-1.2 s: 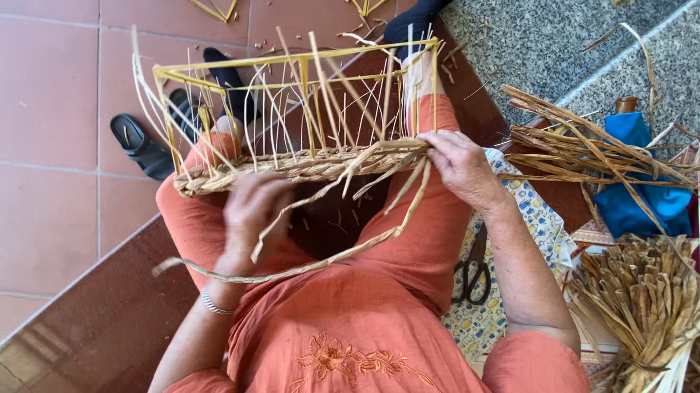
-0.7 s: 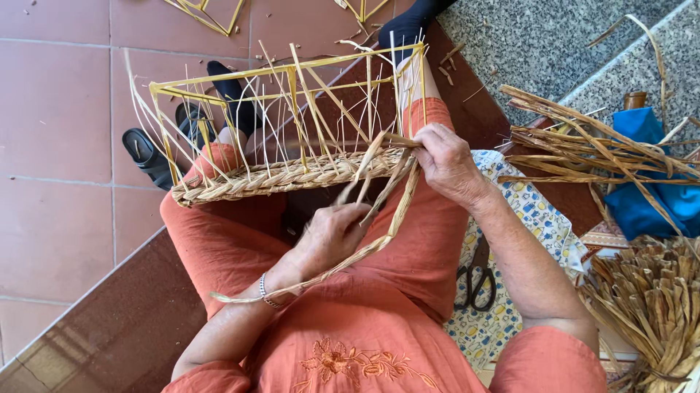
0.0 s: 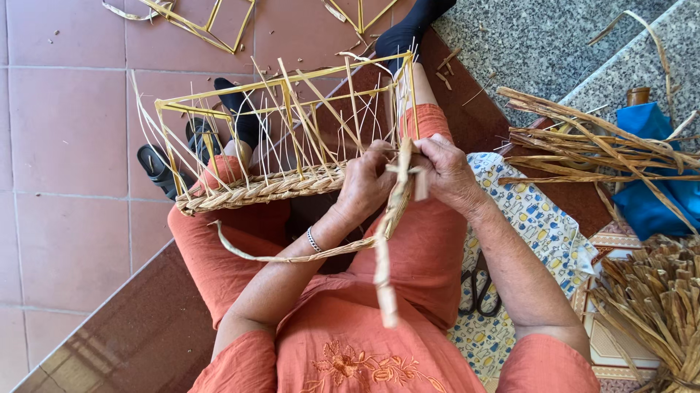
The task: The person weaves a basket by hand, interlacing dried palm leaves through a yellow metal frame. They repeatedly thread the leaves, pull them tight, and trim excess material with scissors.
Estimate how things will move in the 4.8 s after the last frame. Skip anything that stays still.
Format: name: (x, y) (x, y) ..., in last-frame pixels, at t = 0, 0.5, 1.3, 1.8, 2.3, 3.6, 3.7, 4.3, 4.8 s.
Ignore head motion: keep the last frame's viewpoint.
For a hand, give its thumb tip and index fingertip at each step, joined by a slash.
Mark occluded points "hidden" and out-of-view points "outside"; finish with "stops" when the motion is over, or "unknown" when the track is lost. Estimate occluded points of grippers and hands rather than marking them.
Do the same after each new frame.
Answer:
long dried palm leaf strand: (345, 250) (363, 280) (361, 270) (357, 279) (331, 289) (236, 238) (234, 238) (263, 194) (250, 200)
left hand: (402, 162)/(395, 150) (399, 224)/(408, 196) (370, 190)/(360, 168) (391, 216)/(390, 199) (392, 233)/(385, 188) (392, 224)/(390, 200) (378, 205)/(375, 179) (355, 171)/(348, 172) (369, 209)/(350, 188)
right hand: (416, 154)/(409, 150) (401, 161)/(399, 150) (401, 156)/(405, 151) (405, 156)/(407, 152) (393, 151)/(387, 140) (383, 162)/(383, 157) (381, 163)/(382, 161) (390, 147)/(396, 150) (388, 148)/(381, 136)

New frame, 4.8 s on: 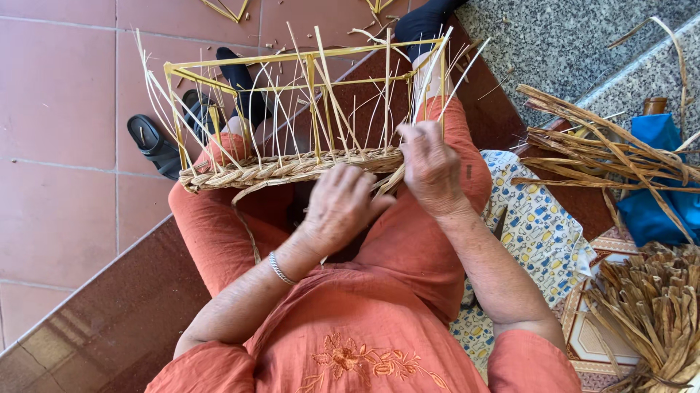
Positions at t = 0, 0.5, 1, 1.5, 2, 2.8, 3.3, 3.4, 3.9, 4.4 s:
long dried palm leaf strand: (262, 186) (266, 189) (276, 188) (297, 214) (367, 202) (356, 200) (282, 193) (271, 188) (264, 131) (289, 97)
left hand: (385, 202)/(367, 180) (364, 172)/(380, 147) (387, 136)/(387, 133) (383, 213)/(386, 182) (354, 166)/(357, 165) (349, 175)/(344, 172) (358, 188)/(360, 176) (347, 178)/(351, 171) (347, 166)/(350, 159) (343, 134)/(347, 137)
right hand: (408, 141)/(403, 128) (392, 165)/(392, 151) (403, 160)/(400, 144) (384, 157)/(387, 152) (385, 162)/(389, 155) (387, 141)/(392, 139) (382, 145)/(374, 135) (386, 161)/(379, 145) (383, 154)/(380, 144) (382, 156)/(381, 145)

